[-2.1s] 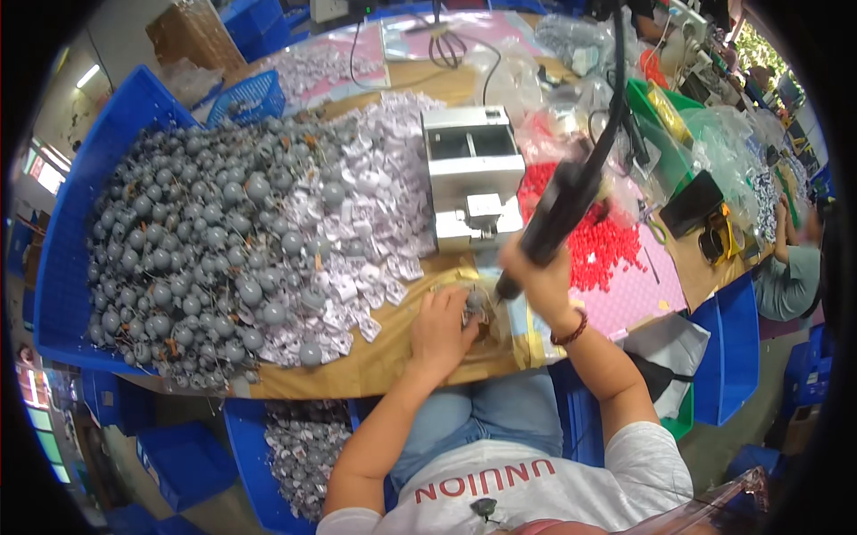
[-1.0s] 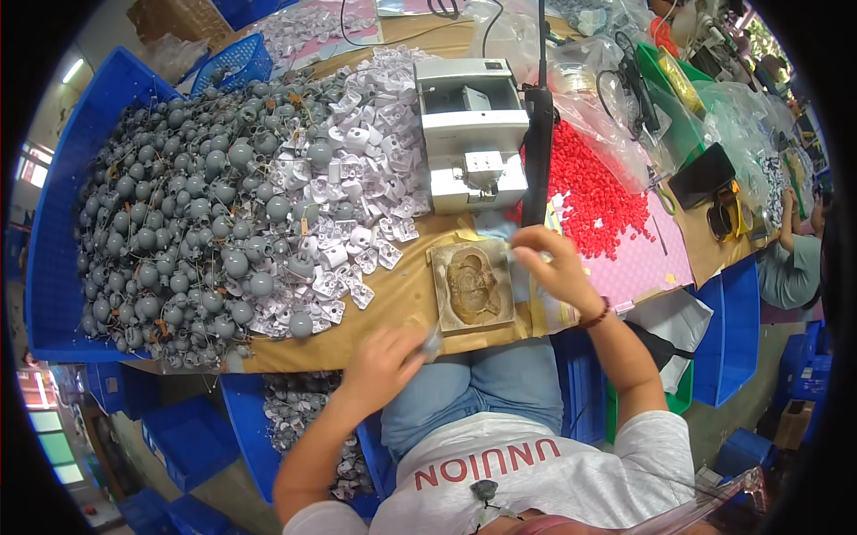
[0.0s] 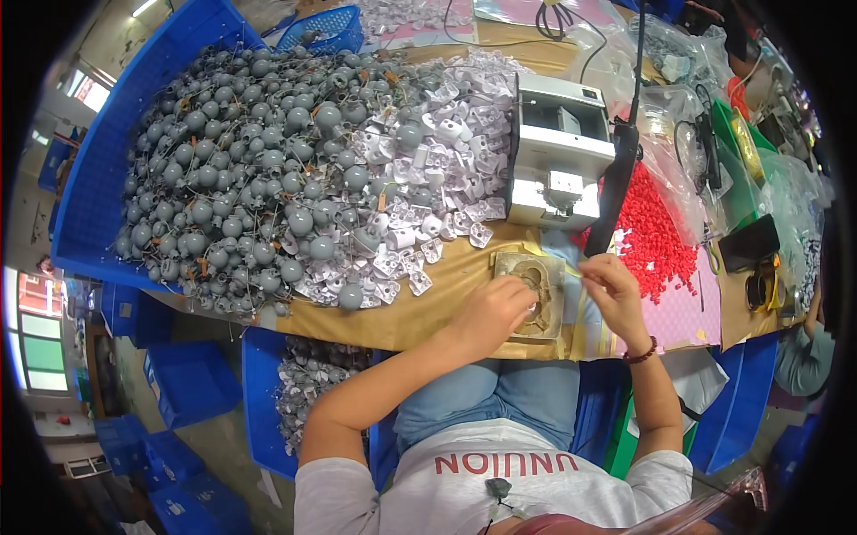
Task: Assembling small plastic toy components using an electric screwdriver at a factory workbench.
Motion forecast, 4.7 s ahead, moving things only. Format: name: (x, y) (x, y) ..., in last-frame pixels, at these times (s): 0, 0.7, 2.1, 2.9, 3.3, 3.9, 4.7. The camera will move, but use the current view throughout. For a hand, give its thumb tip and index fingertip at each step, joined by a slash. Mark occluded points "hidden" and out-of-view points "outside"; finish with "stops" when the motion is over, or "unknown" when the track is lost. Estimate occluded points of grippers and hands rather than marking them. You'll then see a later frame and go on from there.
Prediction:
black electric screwdriver: (613, 187) (613, 187) (613, 187) (613, 187) (613, 187) (613, 187) (645, 130)
gray ball toy part with cords: hidden hidden (508, 323) (588, 278) (545, 279) (535, 278) (531, 286)
white plastic shell: (530, 302) (524, 287) (525, 287) (529, 288) (526, 285) hidden hidden
left hand: (523, 310)/(530, 293) (373, 219)/(367, 208) (512, 330)/(519, 308) (509, 313)/(526, 291) (510, 312)/(525, 293) (525, 299)/(530, 276) (526, 299)/(530, 275)
right hand: (584, 285)/(582, 277) (531, 306)/(530, 295) (538, 317)/(529, 296) (574, 291)/(574, 270) (547, 287)/(547, 276) (546, 272)/(560, 244) (589, 141)/(613, 113)

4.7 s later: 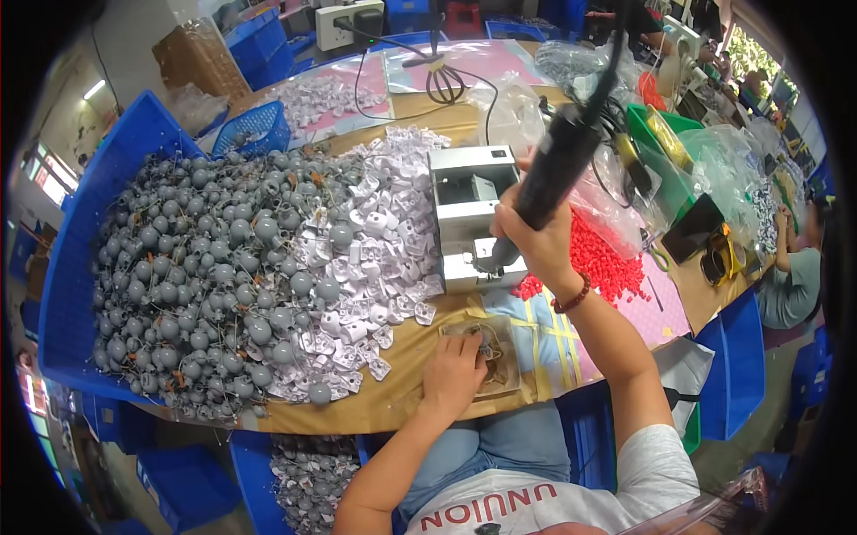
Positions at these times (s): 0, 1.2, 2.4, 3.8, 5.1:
black electric screwdriver: (546, 181) (536, 312) (519, 273) (535, 241) (535, 241)
gray ball toy part with cords: (481, 348) hidden (469, 352) (468, 373) hidden
left hand: (480, 360)/(477, 339) (476, 361)/(473, 343) (473, 359)/(469, 335) (459, 392)/(454, 375) (475, 369)/(479, 359)
right hand: (495, 210)/(513, 175) (473, 341)/(484, 293) (477, 319)/(492, 287) (490, 317)/(486, 321) (520, 340)/(522, 332)

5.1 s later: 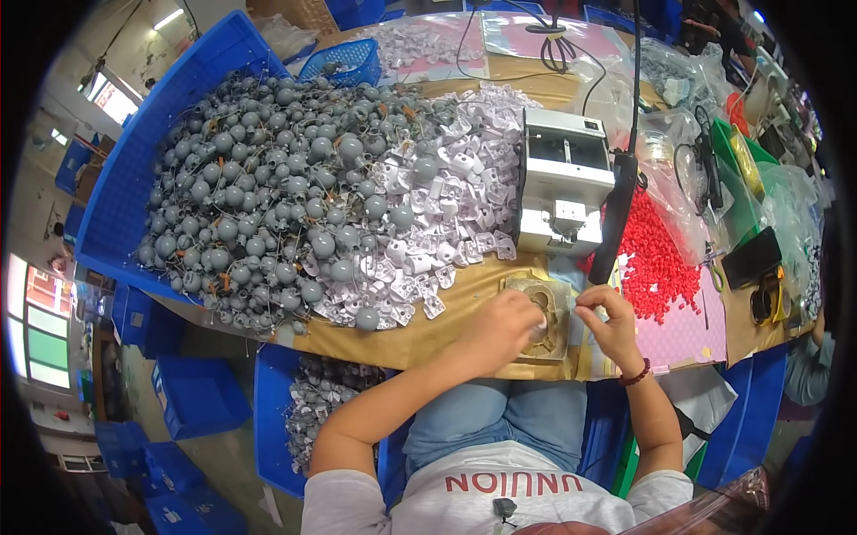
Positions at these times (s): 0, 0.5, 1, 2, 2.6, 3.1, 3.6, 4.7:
gray ball toy part with cords: (426, 169) (406, 122) (380, 62) (450, 178) (540, 340) (524, 352) (519, 354) hidden
white plastic shell: (541, 322) (534, 311) (533, 312) (537, 314) (537, 314) (537, 314) (531, 311) (531, 307)
left hand: (528, 329)/(535, 319) (446, 194)/(454, 169) (394, 73)/(387, 48) (449, 191)/(460, 147) (512, 345)/(555, 340) (532, 354)/(535, 336) (526, 369)/(535, 358) (514, 338)/(526, 311)
right hand: (577, 313)/(581, 304) (536, 324)/(536, 316) (535, 326)/(536, 318) (567, 301)/(569, 288) (545, 318)/(537, 287) (561, 327)/(555, 312) (541, 328)/(533, 315) (541, 333)/(532, 315)

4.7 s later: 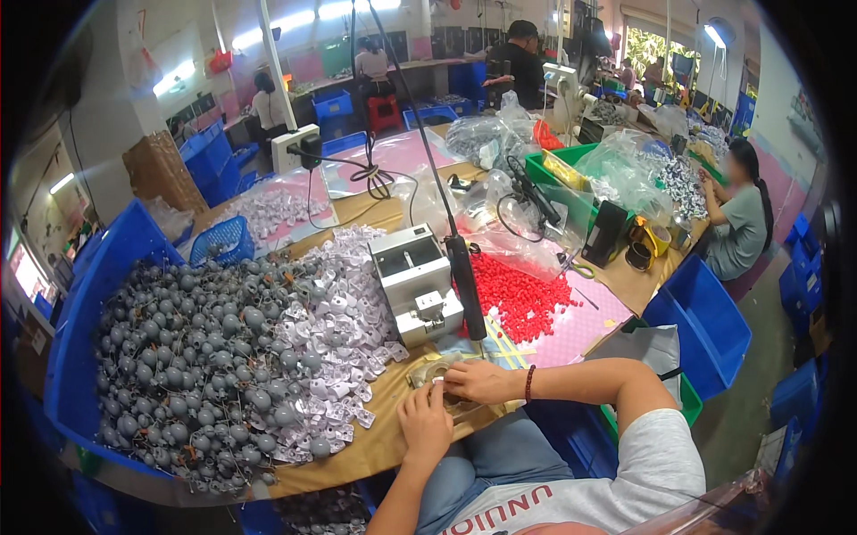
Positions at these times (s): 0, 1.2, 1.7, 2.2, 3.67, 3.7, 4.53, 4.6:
black electric screwdriver: (466, 286) (466, 286) (466, 286) (466, 286) (496, 258) (493, 263) (448, 291) (451, 297)
gray ball toy part with cords: hidden (473, 348) (454, 351) (458, 345) (446, 383) stops
left hand: (440, 411)/(436, 386) (443, 405)/(442, 385) (443, 407)/(443, 384) (445, 406)/(442, 385) (443, 393)/(437, 376) stops
right hand: (459, 397)/(444, 388) (471, 359)/(467, 341) (456, 355)/(447, 340) (458, 350)/(451, 343) (459, 279)/(478, 240) (457, 274)/(474, 232) (419, 331)/(427, 325) (420, 337)/(428, 333)

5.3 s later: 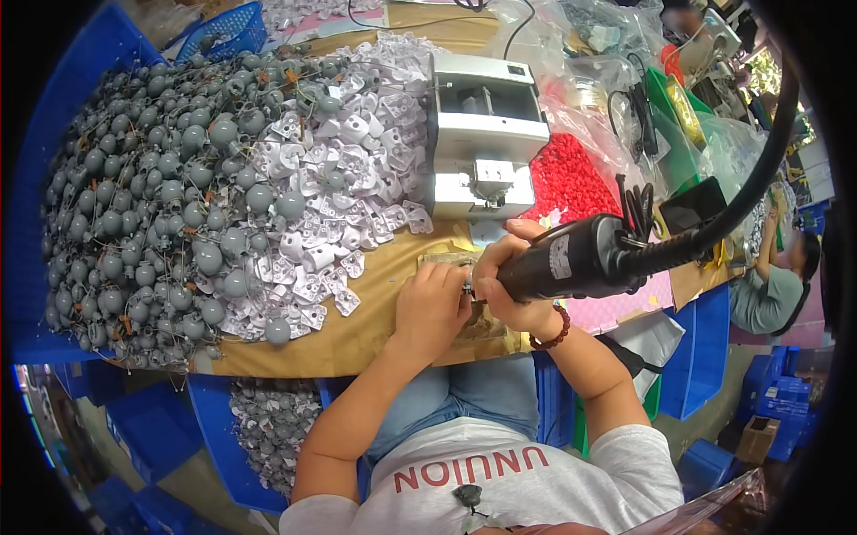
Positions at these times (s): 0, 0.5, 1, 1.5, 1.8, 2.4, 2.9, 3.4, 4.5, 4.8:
black electric screwdriver: (556, 263) (554, 225) (552, 177) stops
gray ball toy part with cords: hidden hidden hidden hidden hidden hidden hidden hidden (345, 171) (328, 221)
left hand: (461, 300)/(464, 277) (462, 295)/(460, 271) (460, 305)/(462, 280) (456, 303)/(457, 281) (449, 311)/(455, 290) (396, 284)/(397, 261) (451, 305)/(452, 283) (348, 176)/(355, 160) (342, 141)/(347, 121) (308, 164)/(306, 157)
right hand: (474, 284)/(510, 213) (490, 247)/(517, 185) (499, 268)/(507, 247) (470, 246)/(464, 250) (471, 245)/(464, 246) (553, 261)/(548, 253) (528, 273)/(532, 264) (469, 301)/(470, 295) (492, 274)/(486, 265) (480, 280)/(474, 273)

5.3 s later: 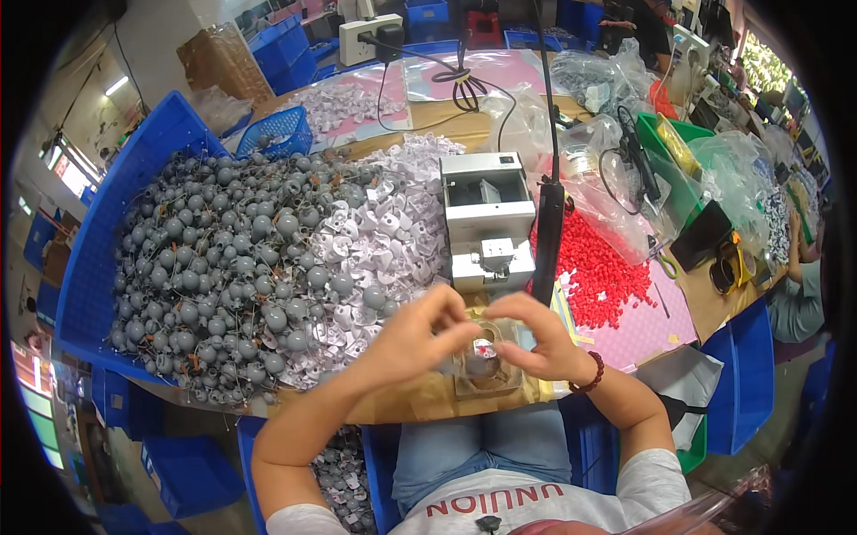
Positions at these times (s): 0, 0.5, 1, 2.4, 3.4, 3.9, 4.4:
black electric screwdriver: (548, 243) (548, 243) (548, 243) (548, 243) (552, 245) (560, 194) (519, 228)
gray ball toy part with cords: (449, 325) (461, 373) (469, 370) (496, 342) stops
left hand: (467, 324)/(458, 316) (479, 380)/(467, 358) (479, 377)/(469, 354) (474, 376)/(486, 352) (486, 355)/(487, 335) stops
right hand: (493, 349)/(487, 322) (502, 359)/(493, 352) (502, 367)/(491, 353) (499, 352)/(497, 322) (540, 263)/(555, 239) (508, 213)/(529, 191) (479, 269)/(494, 237)

